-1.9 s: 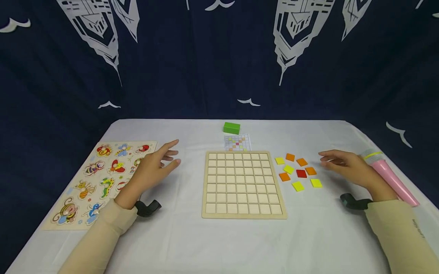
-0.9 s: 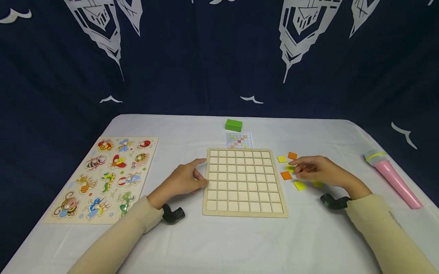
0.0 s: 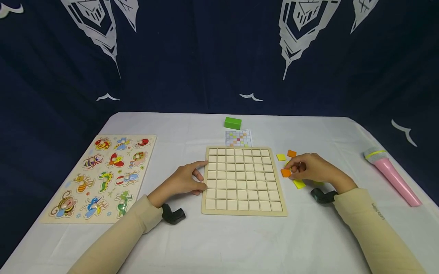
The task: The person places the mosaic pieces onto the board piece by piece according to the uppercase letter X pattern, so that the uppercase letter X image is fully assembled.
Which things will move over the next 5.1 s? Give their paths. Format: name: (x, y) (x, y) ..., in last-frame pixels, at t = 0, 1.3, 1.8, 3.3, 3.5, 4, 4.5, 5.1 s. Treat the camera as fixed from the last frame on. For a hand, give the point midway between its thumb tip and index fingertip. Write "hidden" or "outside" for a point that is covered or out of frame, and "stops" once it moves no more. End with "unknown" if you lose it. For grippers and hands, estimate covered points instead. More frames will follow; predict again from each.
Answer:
orange square tile: (286, 173) (273, 159) (259, 157) (226, 156) (224, 157) stops
right hand: (292, 175) (280, 159) (265, 157) (231, 157) (230, 157) (228, 159) (229, 159) (246, 156)

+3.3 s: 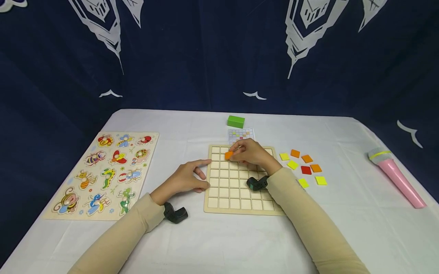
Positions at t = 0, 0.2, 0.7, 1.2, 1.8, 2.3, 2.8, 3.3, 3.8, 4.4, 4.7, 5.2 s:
yellow square tile: (284, 157) (284, 157) (284, 157) (284, 157) (284, 157) (284, 157) (284, 157) (285, 156) (285, 156) (285, 156) (285, 152) (278, 150)
right hand: (235, 156) (233, 156) (231, 158) (233, 157) (250, 155) (273, 150) (290, 149) (292, 155) (290, 157) (291, 159) (290, 153) (284, 151)

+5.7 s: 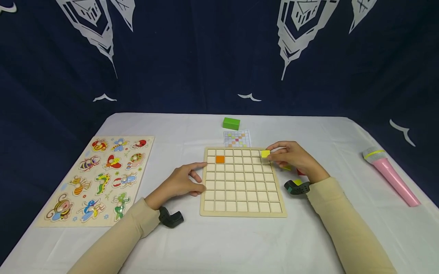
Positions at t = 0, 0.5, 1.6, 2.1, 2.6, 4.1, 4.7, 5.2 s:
yellow square tile: (265, 154) (258, 157) (257, 160) stops
orange square tile: (311, 168) (311, 168) (311, 168) (311, 168) (311, 168) (311, 168) (311, 163) (302, 159)
right hand: (271, 154) (264, 157) (262, 160) (268, 151) (285, 151) (319, 169) (317, 165) (309, 160)

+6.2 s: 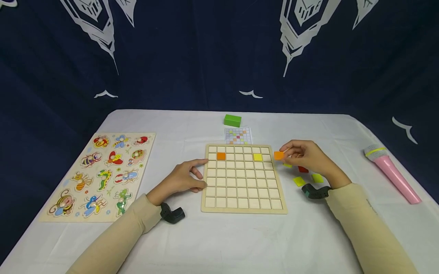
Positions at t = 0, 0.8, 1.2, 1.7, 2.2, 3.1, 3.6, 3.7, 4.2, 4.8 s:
orange square tile: (279, 155) (256, 156) (247, 158) (236, 162) (231, 163) stops
right hand: (287, 156) (262, 157) (253, 159) (242, 162) (237, 164) (238, 165) (249, 158) (252, 157) (271, 151) (290, 150)

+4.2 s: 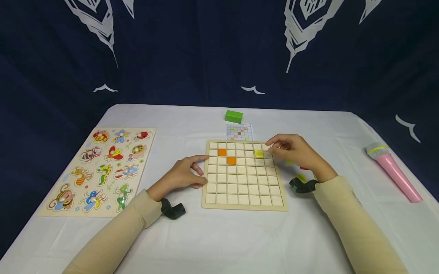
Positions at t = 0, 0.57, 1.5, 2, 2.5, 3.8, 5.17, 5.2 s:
yellow square tile: (289, 162) (289, 162) (290, 159) (291, 155) (285, 150) (257, 158) (251, 161) (251, 161)
right hand: (273, 148) (292, 148) (297, 162) (298, 159) (293, 153) (263, 159) (258, 162) (258, 162)

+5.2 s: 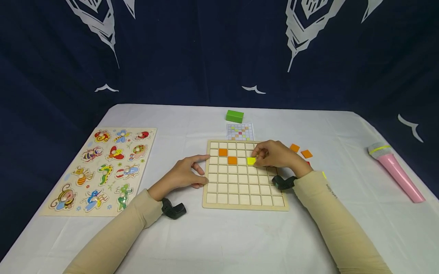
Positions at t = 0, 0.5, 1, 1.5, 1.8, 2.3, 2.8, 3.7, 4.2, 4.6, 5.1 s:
red square tile: (308, 164) (308, 164) (308, 164) (308, 164) (308, 164) (308, 164) (306, 164) (303, 156) (292, 156) (284, 157) (269, 161)
right hand: (259, 162) (270, 156) (288, 154) (309, 154) (315, 157) (316, 164) (315, 166) (310, 158) (300, 157) (291, 159) (276, 163)

